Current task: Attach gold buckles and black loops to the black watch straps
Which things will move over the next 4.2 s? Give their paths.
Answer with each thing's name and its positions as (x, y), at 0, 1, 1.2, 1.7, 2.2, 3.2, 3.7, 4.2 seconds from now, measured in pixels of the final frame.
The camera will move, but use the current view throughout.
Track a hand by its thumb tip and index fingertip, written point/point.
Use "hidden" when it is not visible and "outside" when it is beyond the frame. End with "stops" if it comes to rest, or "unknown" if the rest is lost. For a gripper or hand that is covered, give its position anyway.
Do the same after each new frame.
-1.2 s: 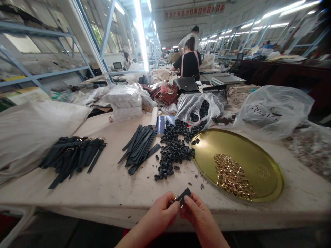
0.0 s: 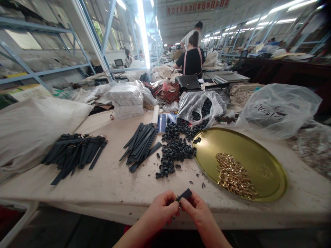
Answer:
black watch strap: (182, 197) (167, 187) (168, 182) (175, 193) (173, 201) (177, 204) (182, 206) (180, 192)
gold buckle: (177, 200) hidden hidden hidden (179, 199) (193, 195) (196, 202) (193, 190)
small black loop: hidden (176, 170) (179, 174) (182, 189) (184, 200) (182, 204) (184, 206) (183, 192)
left hand: (180, 205)/(177, 208) (168, 187)/(168, 192) (170, 183)/(169, 188) (181, 194)/(182, 196) (177, 200)/(177, 190) (179, 213)/(187, 201) (184, 213)/(186, 211) (178, 195)/(176, 199)
right hand: (179, 199)/(180, 200) (178, 170)/(176, 171) (177, 178)/(182, 180) (183, 187)/(183, 186) (192, 191)/(185, 197) (184, 198)/(187, 192) (187, 199)/(187, 201) (185, 189)/(185, 190)

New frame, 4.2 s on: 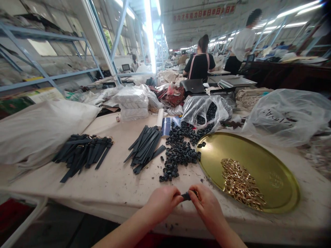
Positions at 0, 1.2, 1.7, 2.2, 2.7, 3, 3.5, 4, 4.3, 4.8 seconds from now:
black watch strap: (184, 197) (160, 196) stops
gold buckle: (197, 195) (196, 187) stops
small black loop: (187, 196) hidden (191, 189) stops
black watch strap: hidden (186, 202) (173, 197) (177, 179) (183, 194) (191, 194) (189, 187) (191, 183) (188, 183) (191, 189)
small black loop: hidden hidden (187, 158) (187, 173) (188, 193) (184, 191) hidden hidden hidden hidden
gold buckle: hidden hidden hidden hidden hidden hidden (225, 174) (200, 189) (198, 191) (199, 193)
left hand: (182, 200)/(180, 204) (179, 185)/(184, 186) (173, 180)/(178, 181) (178, 179)/(180, 185) (184, 199)/(186, 207) (184, 198)/(184, 184) (187, 187)/(185, 192) (200, 186)/(194, 189) (197, 189)/(192, 192) (190, 193)/(188, 201)
right hand: (189, 193)/(189, 195) (178, 193)/(180, 205) (187, 158)/(186, 158) (189, 170)/(188, 172) (187, 196)/(187, 193) (188, 196)/(187, 194) (228, 175)/(230, 181) (204, 196)/(201, 196) (203, 191)/(201, 174) (198, 193)/(195, 189)

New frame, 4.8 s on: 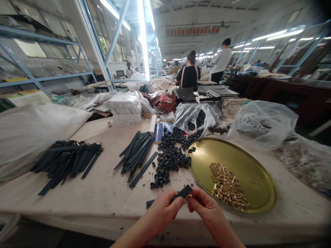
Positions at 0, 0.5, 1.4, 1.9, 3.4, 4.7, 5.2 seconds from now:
black watch strap: (181, 195) (177, 206) (178, 208) (180, 209) (163, 186) (169, 213) (174, 214)
gold buckle: (189, 198) (178, 203) (173, 210) (174, 206) hidden (175, 209) (190, 208)
small black loop: hidden hidden hidden hidden (179, 180) (178, 214) (179, 213)
left hand: (180, 198)/(179, 207) (178, 211)/(179, 212) (180, 215)/(175, 221) (176, 212)/(175, 218) (170, 186)/(168, 194) (173, 213)/(171, 202) (174, 221)/(177, 214)
right hand: (187, 198)/(185, 194) (179, 205)/(179, 203) (178, 209)/(180, 212) (178, 211)/(178, 211) (179, 183)/(181, 185) (177, 210)/(172, 211) (182, 206)/(184, 204)

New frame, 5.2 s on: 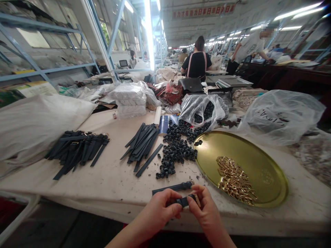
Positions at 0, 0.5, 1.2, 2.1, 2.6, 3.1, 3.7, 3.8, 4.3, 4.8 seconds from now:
black watch strap: (171, 189) (171, 189) (171, 189) (151, 192) hidden hidden hidden hidden hidden hidden
black watch strap: (179, 203) (183, 213) (180, 213) (180, 186) hidden hidden hidden hidden hidden hidden
gold buckle: (195, 198) (194, 213) (193, 209) hidden hidden hidden hidden hidden hidden hidden
small black loop: (185, 202) (186, 214) (183, 212) (183, 185) hidden hidden hidden hidden hidden hidden
black watch strap: hidden hidden hidden hidden hidden (142, 143) (161, 182) (165, 182) (173, 189) (187, 189)
small black loop: hidden hidden hidden hidden hidden hidden (182, 161) (185, 173) (188, 185) (188, 194)
left hand: (180, 209)/(183, 203) (186, 219)/(186, 211) (183, 218)/(182, 228) (175, 191)/(177, 187) (102, 154)/(104, 149) (148, 138)/(146, 138) (166, 172)/(171, 178) (169, 183)/(174, 180) (191, 185)/(184, 188) (183, 195)/(181, 198)
right hand: (188, 196)/(190, 194) (187, 216)/(185, 218) (186, 208)/(185, 211) (187, 185)/(187, 176) unknown

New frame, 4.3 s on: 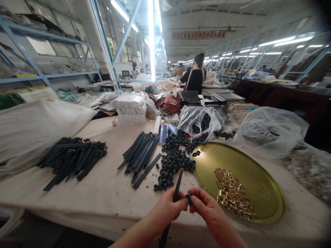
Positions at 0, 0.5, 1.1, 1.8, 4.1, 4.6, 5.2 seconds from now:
black watch strap: (173, 203) (187, 203) (180, 224) (177, 222) hidden hidden (187, 189)
small black loop: (189, 199) (189, 209) (198, 203) (193, 206) hidden hidden hidden
gold buckle: hidden hidden hidden hidden hidden (223, 171) (207, 184)
left hand: (192, 198)/(184, 202) (183, 210)/(181, 213) (187, 215)/(193, 221) (182, 215)/(188, 218) unknown
right hand: (192, 197)/(189, 195) (187, 210)/(188, 216) (202, 203)/(196, 196) (197, 206)/(194, 205) (227, 176)/(219, 175) (227, 174)/(226, 176) (208, 182)/(207, 185)

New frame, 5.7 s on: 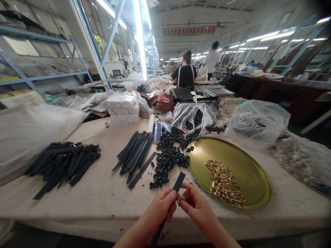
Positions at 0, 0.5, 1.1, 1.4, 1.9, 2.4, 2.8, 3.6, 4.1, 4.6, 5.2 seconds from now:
black watch strap: (172, 196) (173, 191) (179, 203) (180, 204) (180, 207) (182, 212) (179, 206) (169, 188) (172, 195) (171, 204) (171, 212)
gold buckle: (180, 199) (186, 194) (179, 203) (175, 208) (175, 211) (175, 209) (171, 202) hidden hidden (175, 204) (181, 209)
small black loop: hidden hidden hidden hidden hidden hidden hidden (179, 175) (178, 190) (178, 201) (181, 219)
left hand: (178, 192)/(178, 200) (173, 198)/(175, 206) (176, 210)/(175, 219) (179, 210)/(178, 220) (177, 213)/(174, 222) (179, 214)/(174, 221) (175, 208)/(171, 205) (170, 190)/(170, 193) (174, 195)/(174, 203) (174, 207)/(178, 200) (176, 214)/(173, 211)
right hand: (179, 200)/(179, 189) (186, 192)/(185, 189) (184, 201)/(180, 200) (182, 204)/(179, 208) (178, 217)/(177, 209) (179, 217)/(179, 218) (176, 207)/(176, 210) (181, 178)/(178, 177) (180, 189)/(181, 193) (181, 199)/(180, 201) (180, 211)/(179, 216)

